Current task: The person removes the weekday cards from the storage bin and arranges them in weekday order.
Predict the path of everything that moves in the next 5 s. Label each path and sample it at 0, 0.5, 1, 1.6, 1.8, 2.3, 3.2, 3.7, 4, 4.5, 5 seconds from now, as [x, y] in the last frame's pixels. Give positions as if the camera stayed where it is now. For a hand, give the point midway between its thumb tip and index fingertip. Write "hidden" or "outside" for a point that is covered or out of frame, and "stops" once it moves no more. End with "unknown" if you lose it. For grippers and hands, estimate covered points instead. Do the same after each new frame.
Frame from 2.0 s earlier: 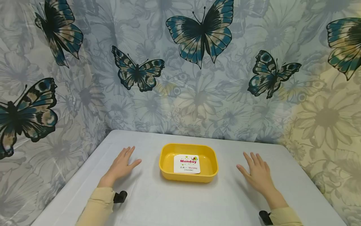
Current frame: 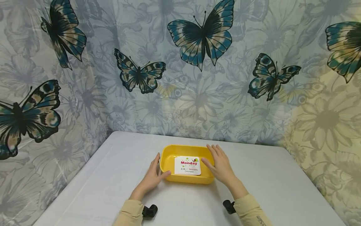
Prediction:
right hand: [210, 153] [206, 152] [199, 153] [195, 154] [194, 155] [194, 158] [197, 162] [199, 165] [200, 165] [200, 165] [202, 160]

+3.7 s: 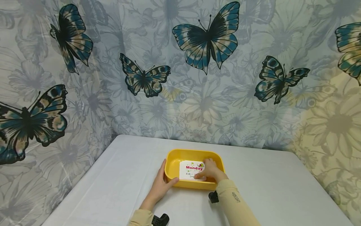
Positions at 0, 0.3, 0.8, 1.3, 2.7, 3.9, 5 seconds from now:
Monday flashcard: [192, 171] [192, 171] [192, 170] [197, 168] [219, 165] [237, 173] [236, 176]
right hand: [204, 169] [205, 170] [205, 170] [208, 165] [234, 161] [252, 170] [250, 173]

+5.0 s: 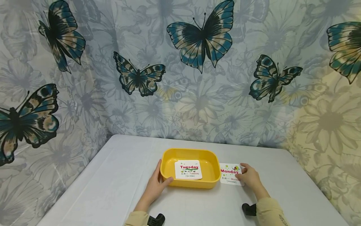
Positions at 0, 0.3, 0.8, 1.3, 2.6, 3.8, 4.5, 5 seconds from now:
right hand: [245, 171] [245, 171] [245, 171] [245, 165] [210, 155] [201, 159] [199, 166] [199, 169]

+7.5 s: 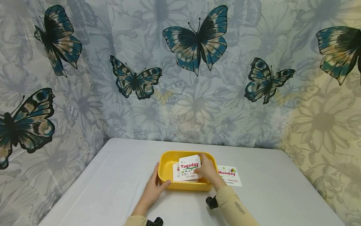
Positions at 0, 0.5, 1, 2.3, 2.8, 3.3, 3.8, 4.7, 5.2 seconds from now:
Tuesday flashcard: [190, 168] [197, 165] [208, 166] [253, 179] [252, 178] stops
right hand: [201, 163] [208, 161] [222, 161] [267, 175] stops

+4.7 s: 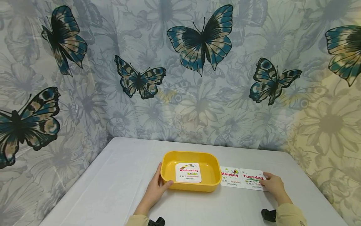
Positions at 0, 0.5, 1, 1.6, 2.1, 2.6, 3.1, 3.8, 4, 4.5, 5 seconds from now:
right hand: [269, 178] [270, 178] [261, 167] [234, 157] [217, 157] [206, 158] [203, 160] [201, 165] [200, 166] [200, 169] [200, 170]

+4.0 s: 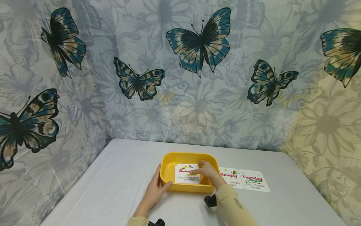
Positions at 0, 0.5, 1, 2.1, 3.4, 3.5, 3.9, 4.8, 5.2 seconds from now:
Wednesday flashcard: [187, 173] [187, 173] [188, 174] [188, 174] [188, 175] [188, 175] [191, 173] [194, 168] [210, 162]
right hand: [200, 167] [199, 170] [199, 171] [199, 173] [200, 175] [200, 175] [202, 171] [206, 162] [223, 158]

